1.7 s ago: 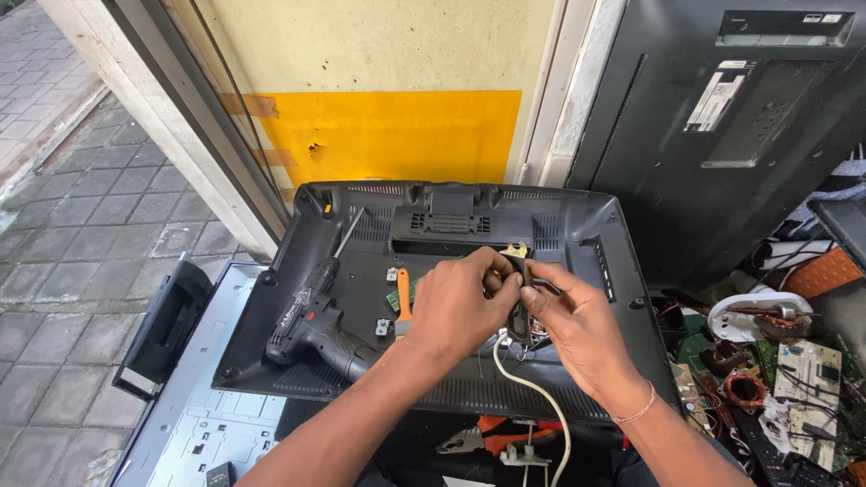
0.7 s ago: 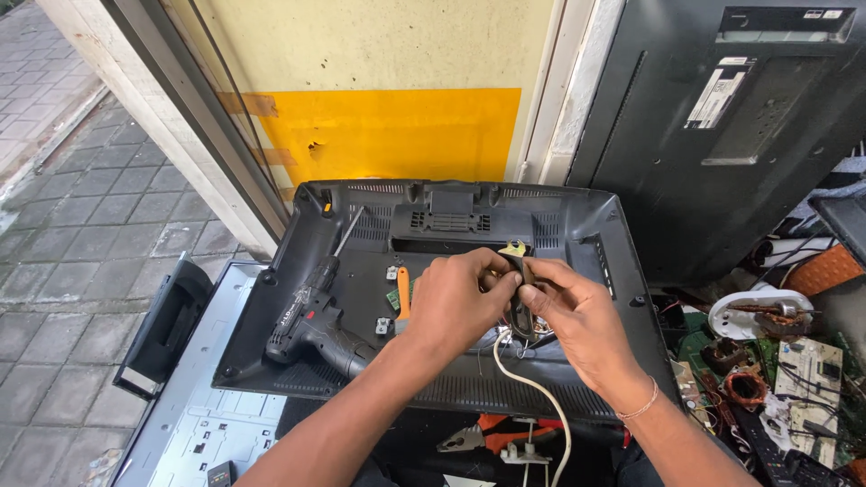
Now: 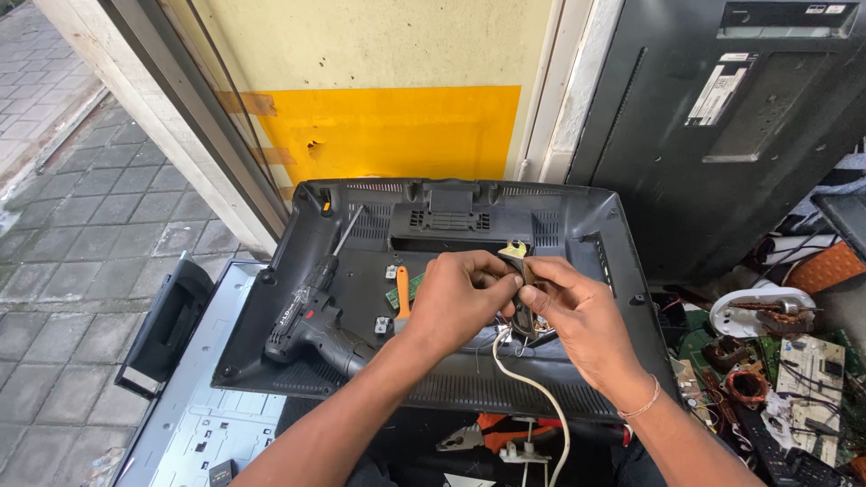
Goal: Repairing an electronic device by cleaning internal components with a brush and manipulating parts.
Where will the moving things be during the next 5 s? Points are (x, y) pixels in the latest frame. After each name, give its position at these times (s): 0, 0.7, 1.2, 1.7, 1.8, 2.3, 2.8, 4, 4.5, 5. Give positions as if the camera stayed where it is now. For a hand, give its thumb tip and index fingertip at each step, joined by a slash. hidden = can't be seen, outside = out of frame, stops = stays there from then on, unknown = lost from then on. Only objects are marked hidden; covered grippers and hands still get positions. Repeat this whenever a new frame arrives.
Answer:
left hand: (514, 281)/(516, 279) (505, 274)/(506, 278) (508, 265)/(510, 268) (514, 263)/(505, 274) (513, 266)/(504, 277) (505, 270)/(499, 283) (511, 261)/(501, 281) (508, 260)/(515, 290) (516, 258)/(534, 321) (521, 270)/(522, 310)
right hand: (522, 291)/(519, 268) (524, 286)/(521, 257) (540, 272)/(529, 246) (530, 283)/(522, 253) (527, 286)/(520, 256) (533, 280)/(522, 254) (527, 285)/(517, 257) (525, 281)/(518, 255) (527, 283)/(520, 266) (537, 285)/(530, 261)

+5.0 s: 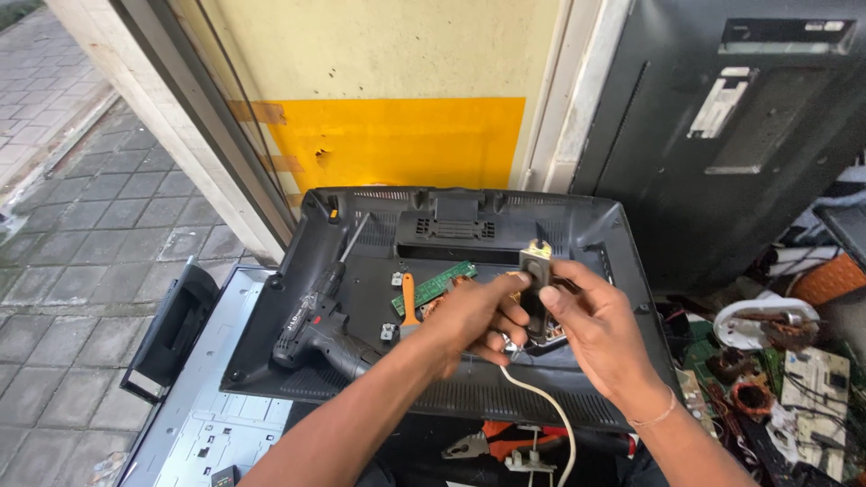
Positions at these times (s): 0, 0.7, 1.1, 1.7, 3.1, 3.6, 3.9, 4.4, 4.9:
slim oblong TV speaker with metal frame and wires: (536, 289) (539, 295) (530, 300) (548, 284) (559, 315) (572, 312) (583, 312) (575, 311) (566, 316)
left hand: (528, 277)/(528, 317) (512, 273)/(512, 276) (511, 281)/(511, 280) (529, 327)/(524, 331) (535, 294)/(522, 269) (546, 295)/(552, 281) (539, 287)/(549, 275) (518, 271)/(537, 273) (537, 283)/(550, 298)
right hand: (544, 293)/(537, 268) (550, 280)/(542, 260) (535, 294)/(534, 270) (558, 270)/(552, 247) (548, 287)/(529, 275) (552, 287)/(535, 281) (562, 279)/(539, 273) (564, 281)/(546, 271) (565, 272)/(543, 279)

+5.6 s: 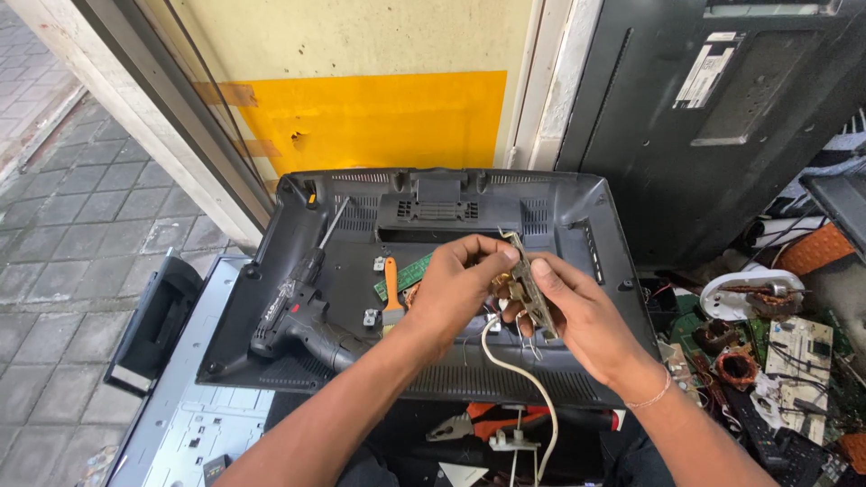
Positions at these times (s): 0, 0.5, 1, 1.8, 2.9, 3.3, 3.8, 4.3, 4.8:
slim oblong TV speaker with metal frame and wires: (529, 284) (524, 286) (525, 283) (529, 280) (541, 271) (537, 273) (534, 274) stops
left hand: (521, 258)/(524, 258) (520, 253)/(524, 256) (511, 251)/(512, 257) (517, 270)/(510, 254) (476, 229)/(484, 242) (494, 242)/(487, 232) (492, 246)/(492, 239) (497, 259)/(496, 246) (505, 273)/(503, 264)
right hand: (536, 265)/(502, 263) (531, 288)/(504, 258) (537, 278)/(507, 250) (537, 277)/(511, 247) (557, 271)/(523, 248) (561, 267)/(525, 253) (557, 277)/(524, 261) (552, 267)/(516, 257) (542, 268)/(515, 253)

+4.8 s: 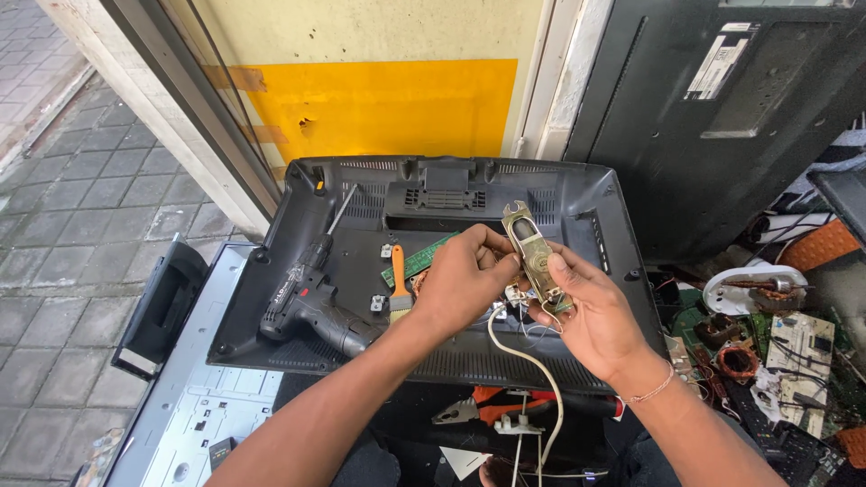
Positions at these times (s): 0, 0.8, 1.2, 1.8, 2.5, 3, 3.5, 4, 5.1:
slim oblong TV speaker with metal frame and wires: (537, 258) (538, 256) (538, 256) (535, 255) (544, 246) (590, 232) (600, 238) (588, 241) (584, 245)
left hand: (512, 260)/(510, 251) (517, 263)/(516, 254) (518, 259)/(518, 254) (518, 264)/(517, 254) (516, 258)/(514, 246) (524, 266)/(523, 273) (523, 272)/(526, 257) (528, 268)/(536, 257) (534, 258)/(535, 251)
right hand: (550, 255)/(523, 241) (561, 247)/(533, 235) (560, 248)/(529, 236) (558, 252)/(533, 234) (557, 256)/(552, 231) (595, 235)/(602, 227) (600, 233)/(609, 229) (599, 235)/(594, 227) (596, 237)/(577, 232)

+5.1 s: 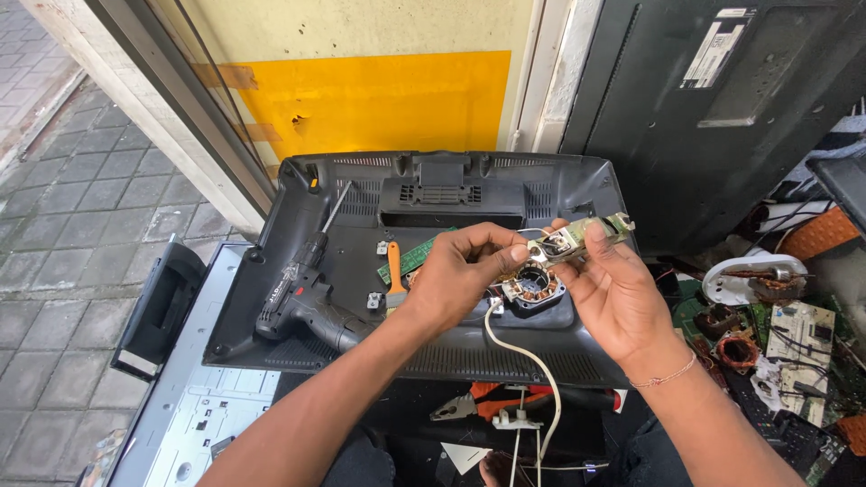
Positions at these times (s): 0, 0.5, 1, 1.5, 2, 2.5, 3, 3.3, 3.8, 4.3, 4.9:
slim oblong TV speaker with metal frame and wires: (579, 238) (575, 241) (574, 242) (575, 241) (574, 243) (578, 243) (595, 242) (591, 238) (577, 232) (597, 240) (591, 242)
left hand: (528, 252)/(530, 246) (526, 253)/(529, 247) (526, 251)/(530, 247) (526, 253)/(527, 245) (522, 253)/(526, 249) (522, 253)/(527, 245) (523, 269)/(529, 261) (529, 273)/(534, 270) (533, 271)/(531, 266) (530, 271)/(543, 263) (544, 278)/(549, 270)
right hand: (591, 230)/(573, 225) (592, 231)/(571, 231) (590, 230)/(570, 232) (590, 230)/(570, 229) (588, 231)/(569, 232) (587, 229)/(577, 229) (590, 226)/(601, 220) (586, 223)/(595, 226) (583, 228)/(591, 237) (591, 225)/(572, 224) (586, 232)/(566, 229)

